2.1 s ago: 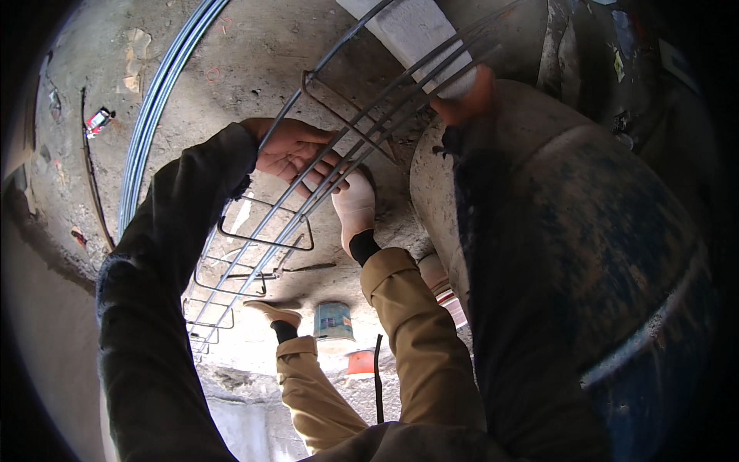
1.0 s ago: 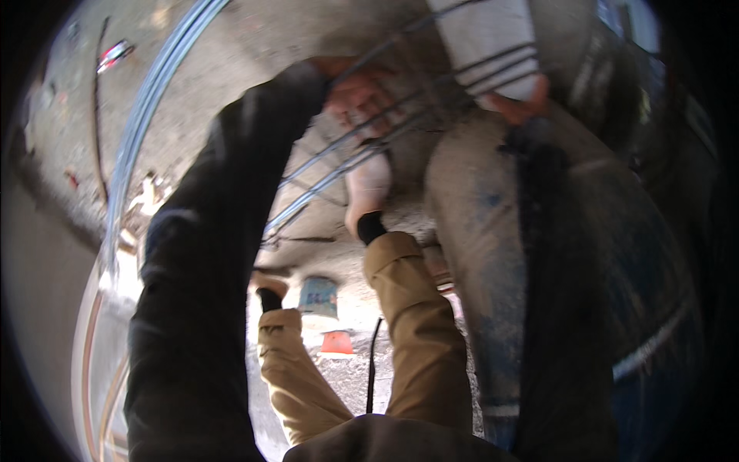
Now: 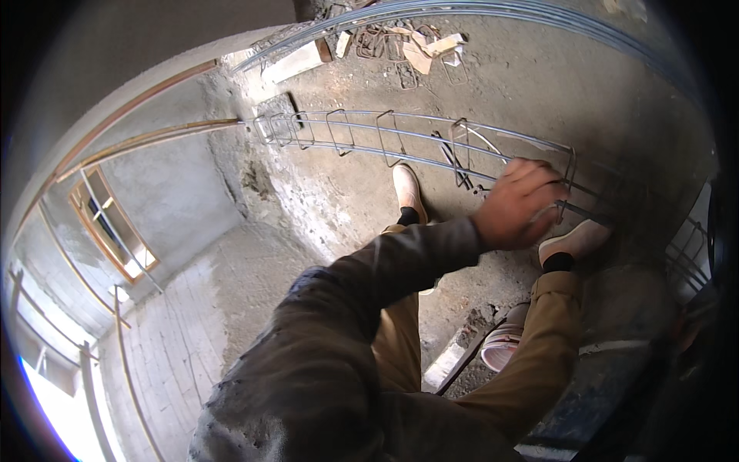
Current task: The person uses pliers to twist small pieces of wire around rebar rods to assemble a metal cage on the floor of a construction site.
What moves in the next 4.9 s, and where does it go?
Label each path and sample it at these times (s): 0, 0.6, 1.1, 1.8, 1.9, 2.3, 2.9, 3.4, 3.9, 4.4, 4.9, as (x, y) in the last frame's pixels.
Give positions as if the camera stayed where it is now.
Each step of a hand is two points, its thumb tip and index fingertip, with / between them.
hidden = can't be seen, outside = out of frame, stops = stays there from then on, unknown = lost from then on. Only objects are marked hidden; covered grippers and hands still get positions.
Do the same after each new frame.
long steel rebar cage: (468, 148) (287, 135) (287, 135) (287, 135) (287, 135) (287, 135) (339, 125) (358, 108) (364, 120) (382, 118) (398, 113)
narrow white concrete block: (278, 118) (278, 118) (278, 118) (278, 118) (278, 118) (278, 118) (278, 118) (267, 108) (264, 117) (260, 119) (256, 127)
left hand: (553, 213)/(566, 194) (326, 234)/(318, 212) (305, 259)/(296, 246) (259, 228)/(251, 214) (252, 222)/(244, 207) (242, 195)/(238, 178) (269, 151)/(262, 140) (267, 136)/(264, 129) (268, 141)/(261, 134) (270, 141)/(263, 135) (269, 156)/(263, 147)

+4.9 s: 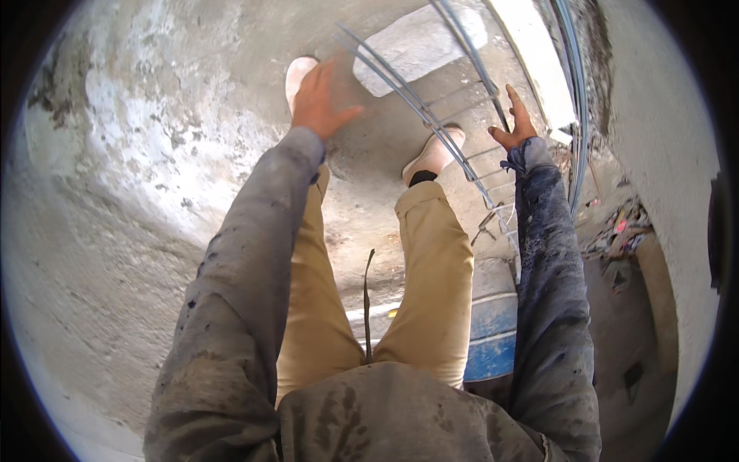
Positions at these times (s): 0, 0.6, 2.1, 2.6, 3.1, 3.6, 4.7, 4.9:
left hand: (356, 108)/(332, 64) (179, 125)/(181, 66) (388, 305)/(407, 288) (484, 300)/(491, 277) (429, 406)/(419, 395) outside outside outside
right hand: (491, 127)/(507, 87) (456, 254)/(511, 251) (336, 338)/(352, 335) (454, 318)/(461, 314) (586, 385)/(599, 385) (558, 427)/(570, 430) (526, 440)/(538, 437) (530, 432)/(543, 427)

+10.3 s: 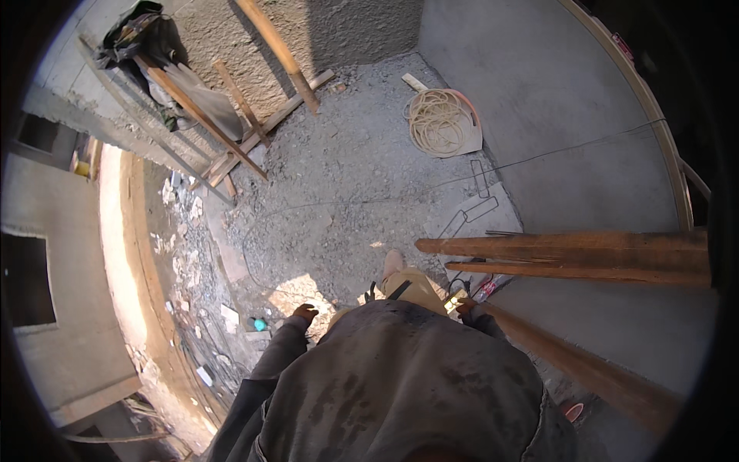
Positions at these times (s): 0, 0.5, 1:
left hand: (319, 308)/(313, 303) (333, 231)/(334, 226) (308, 162)/(309, 158)
right hand: (457, 308)/(455, 302) (471, 249)/(472, 254) (474, 209)/(472, 205)

